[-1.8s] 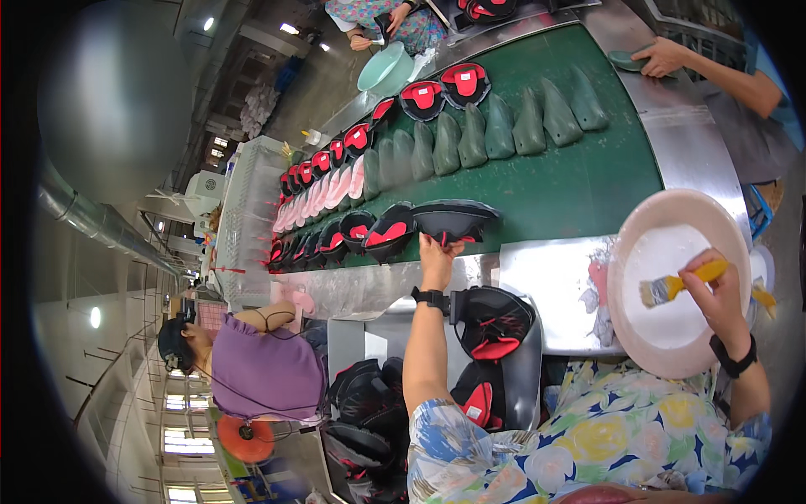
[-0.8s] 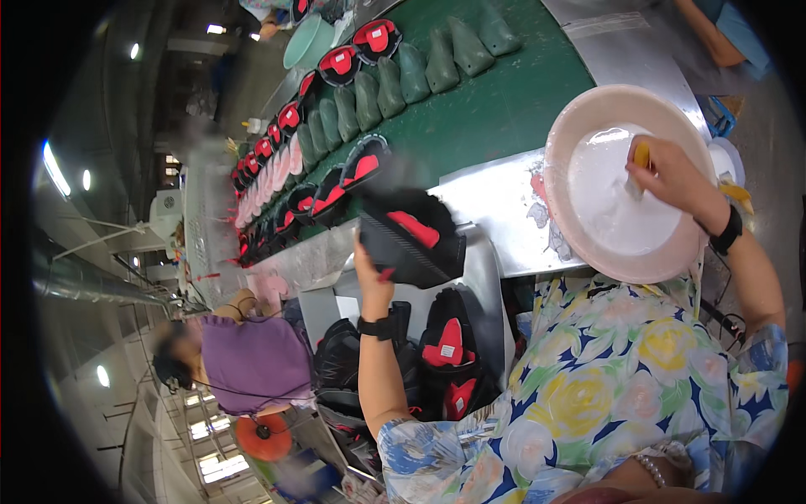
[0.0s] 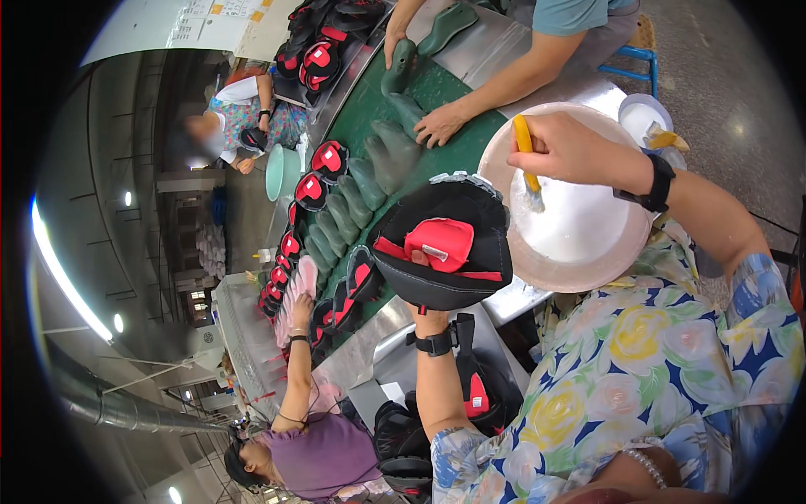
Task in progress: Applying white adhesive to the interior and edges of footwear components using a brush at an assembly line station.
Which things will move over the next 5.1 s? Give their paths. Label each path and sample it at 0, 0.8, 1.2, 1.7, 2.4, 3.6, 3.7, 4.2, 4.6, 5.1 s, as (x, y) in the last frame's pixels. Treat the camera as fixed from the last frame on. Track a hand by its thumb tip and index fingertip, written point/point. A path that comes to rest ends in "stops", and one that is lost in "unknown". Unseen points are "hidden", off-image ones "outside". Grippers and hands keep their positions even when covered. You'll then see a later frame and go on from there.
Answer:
yellow-handled glue brush: (528, 164) (530, 182) (520, 149) (523, 171) (520, 180) (514, 260) (505, 240) (499, 221) (496, 191) (514, 193)
black and red shoe upper: (441, 246) (449, 253) (460, 257) (448, 243) (463, 244) (500, 296) (497, 286) (486, 277) (495, 274) (479, 271)
left hand: (414, 253)/(417, 241) (438, 265)/(426, 254) (443, 264)/(425, 253) (432, 256)/(418, 248) (448, 266)/(436, 258) (497, 270)/(521, 237) (506, 267)/(529, 235) (490, 267)/(512, 240) (458, 258)/(487, 237) (445, 249)/(446, 233)
right hand: (514, 168)/(522, 157) (528, 204)/(536, 190) (515, 150)/(520, 148) (518, 176)/(523, 163) (509, 183)/(518, 180) (516, 260)/(506, 264) (512, 247)/(504, 249) (503, 240)/(497, 238) (500, 205)/(502, 200) (520, 209)/(517, 199)

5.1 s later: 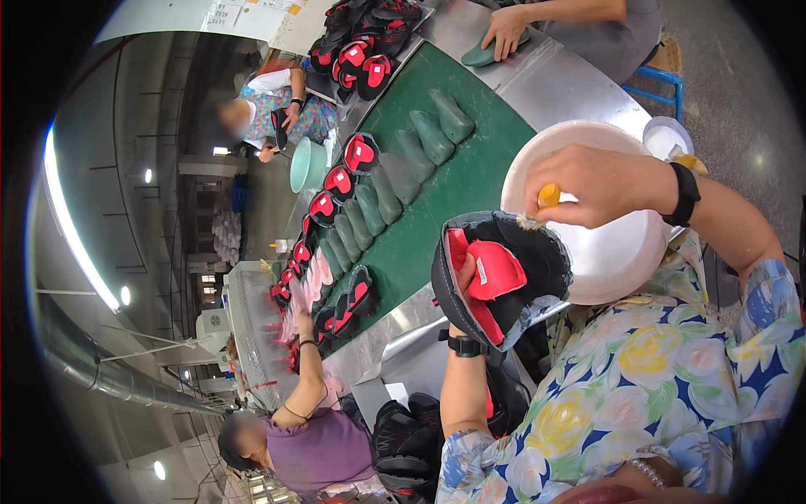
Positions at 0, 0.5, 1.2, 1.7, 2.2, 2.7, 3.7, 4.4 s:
yellow-handled glue brush: (542, 203) (544, 223) (499, 192) (568, 184) (603, 170) (579, 223) (565, 247) (538, 159)
black and red shoe upper: (500, 276) (446, 263) (456, 274) (386, 278) (362, 286) stops
black and red shoe upper: (504, 399) (504, 399) (504, 399) (504, 399) (504, 399) (484, 398) (454, 331) (462, 248)
left hand: (469, 252)/(470, 237) (410, 261)/(410, 247) (423, 263)/(427, 248) (377, 286)/(377, 281) (381, 307)/(378, 307) (484, 394)/(471, 383) (455, 332)/(453, 320) (487, 272)/(471, 253)
right hand: (546, 219)/(545, 210) (550, 235)/(548, 224) (495, 198)/(503, 185) (566, 168)/(569, 164) (598, 148)/(604, 150) (576, 208)/(576, 204) (572, 254)/(570, 247) (527, 169)/(538, 157)

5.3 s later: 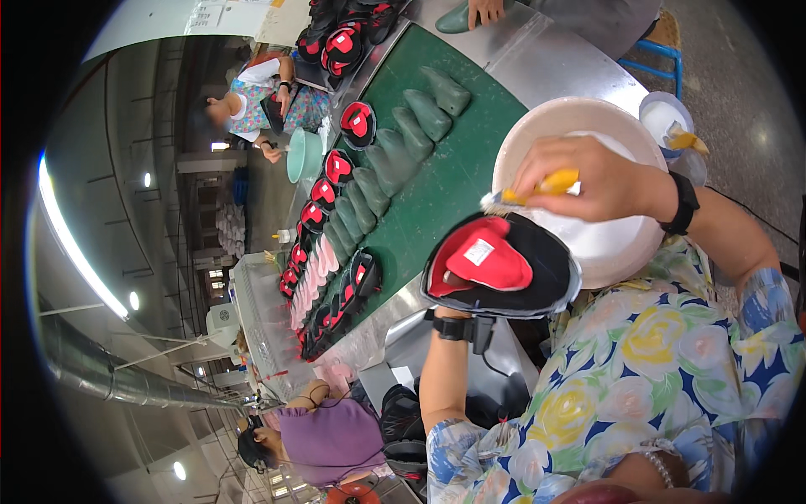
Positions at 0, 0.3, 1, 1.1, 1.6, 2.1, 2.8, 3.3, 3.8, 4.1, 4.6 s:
yellow-handled glue brush: (531, 190) (511, 252) (514, 200) (530, 197) (531, 219) (551, 181) (574, 156) (584, 196) (600, 166) (557, 222) (555, 153)
black and red shoe upper: (499, 265) (538, 278) (511, 263) (496, 263) (462, 244) (400, 262) (366, 270) stops
black and red shoe upper: hidden hidden hidden hidden hidden hidden (433, 385) (383, 352) (481, 315) (475, 308) (439, 294)
left hand: (474, 257)/(463, 238) (519, 256)/(509, 237) (507, 252)/(500, 239) (495, 256)/(490, 244) (471, 249)/(468, 242) (413, 272)/(409, 266) (381, 335)/(364, 335) (369, 368)/(367, 355) (464, 339)/(448, 320) (491, 339)/(497, 318) (402, 285)/(395, 264)
right hand: (532, 205)/(529, 194) (512, 265)/(507, 262) (518, 212)/(518, 205) (531, 212)/(533, 204) (536, 229)/(536, 221) (559, 175)/(557, 169) (577, 139)/(573, 139) (590, 187)/(585, 184) (597, 161)/(599, 157) (556, 233)/(560, 225) (555, 162)/(557, 153)

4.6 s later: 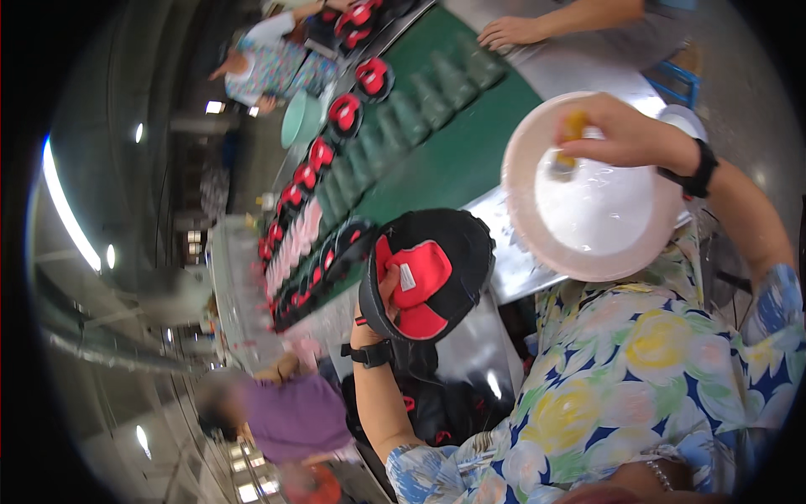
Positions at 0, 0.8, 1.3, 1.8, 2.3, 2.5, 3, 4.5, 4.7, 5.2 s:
yellow-handled glue brush: (569, 142) (548, 144) (564, 143) (549, 171) (569, 154) (561, 156) (559, 188) (610, 131) (566, 101) (576, 130)
black and red shoe upper: (426, 275) (460, 174) (479, 239) (501, 236) (498, 241) (493, 241) (457, 202) (363, 237) stops
black and red shoe upper: hidden (451, 272) (451, 272) (451, 272) (451, 272) (451, 272) (451, 272) (430, 238) (478, 216) (487, 158)
left hand: (389, 261)/(383, 238) (441, 189)/(419, 169) (471, 231)/(472, 210) (484, 227)/(504, 213) (482, 215)/(489, 207) (476, 212)/(479, 195) (418, 207)/(417, 190) (405, 233)/(413, 217) (455, 227)/(461, 203) (522, 174)/(524, 152)
right hand: (569, 151)/(571, 143) (533, 142)/(549, 140) (564, 148)/(560, 135) (547, 190)/(549, 182) (570, 181)/(567, 173) (563, 177)/(563, 166) (557, 195)/(556, 188) (608, 139)/(610, 130) (563, 112)/(565, 102) (563, 127)/(577, 134)

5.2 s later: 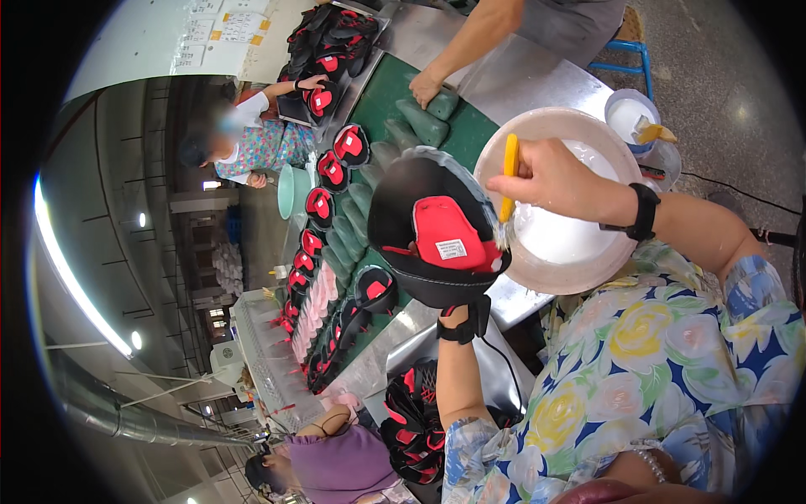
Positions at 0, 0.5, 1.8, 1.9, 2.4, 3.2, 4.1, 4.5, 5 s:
yellow-handled glue brush: (509, 183) (516, 185) (510, 205) (515, 205) (511, 227) (544, 169) (574, 178) (583, 182) (585, 184)
black and red shoe upper: (438, 229) (473, 276) (474, 273) (469, 274) (444, 261) (375, 291) stops
black and red shoe upper: (426, 383) (426, 383) (426, 383) (426, 383) (426, 383) (426, 383) (426, 383) (426, 383) (451, 373)
black and red shoe upper: hidden hidden hidden hidden hidden hidden (417, 408) (387, 386) (406, 376)
left hand: (483, 223)/(483, 201) (436, 245)/(433, 222) (420, 268)/(421, 249) (419, 270)/(420, 250) (409, 273)/(404, 260) (394, 308)/(375, 304) (415, 397)/(404, 401) (369, 404)/(361, 396) (440, 363)/(427, 372)
right hand: (494, 187)/(513, 183) (512, 198)/(511, 189) (510, 224)/(507, 216) (514, 223)/(512, 214) (515, 232)/(509, 227) (544, 157)/(541, 157) (579, 163)/(578, 165) (585, 172)/(582, 170) (586, 176)/(586, 173)

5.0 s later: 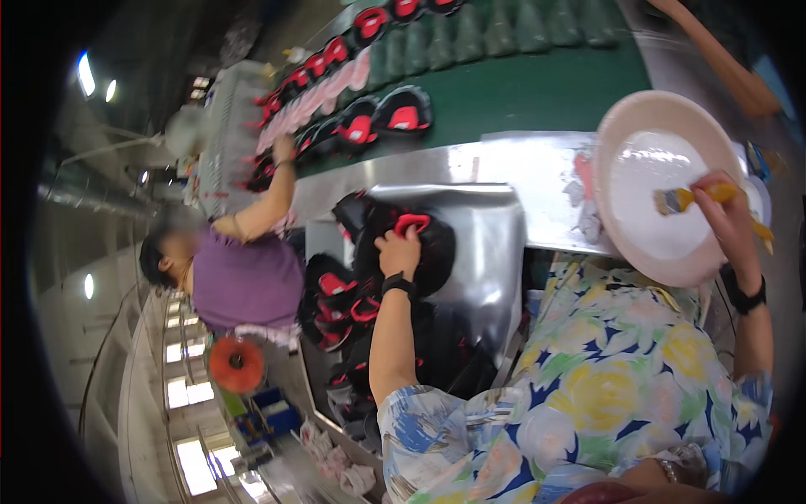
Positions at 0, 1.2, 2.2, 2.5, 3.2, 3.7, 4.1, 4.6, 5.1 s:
yellow-handled glue brush: (693, 197) (703, 126) (704, 154) (663, 189) (681, 144) (698, 167) (673, 178) (684, 180) (680, 175)
black and red shoe upper: (419, 249) (580, 134) (564, 194) (578, 237) (562, 203) (533, 160) (508, 132) (411, 121) (407, 115)
black and red shoe upper: (360, 217) (360, 217) (360, 217) (360, 217) (360, 217) (360, 217) (360, 217) (360, 217) (380, 242)
left hand: (409, 232)/(389, 233) (495, 103)/(529, 95) (471, 130)/(467, 107) (518, 163)/(516, 139) (500, 160)/(501, 139) (489, 160)/(490, 140) (481, 139)/(477, 121) (411, 136)/(391, 126) (377, 232)/(359, 218)
right hand: (700, 193)/(700, 191) (698, 124)/(700, 126) (700, 165)/(702, 154) (658, 203)/(662, 198) (677, 156)/(680, 151) (692, 176)/(695, 169) (670, 186)/(674, 178) (694, 177)/(693, 174) (690, 168)/(688, 167)

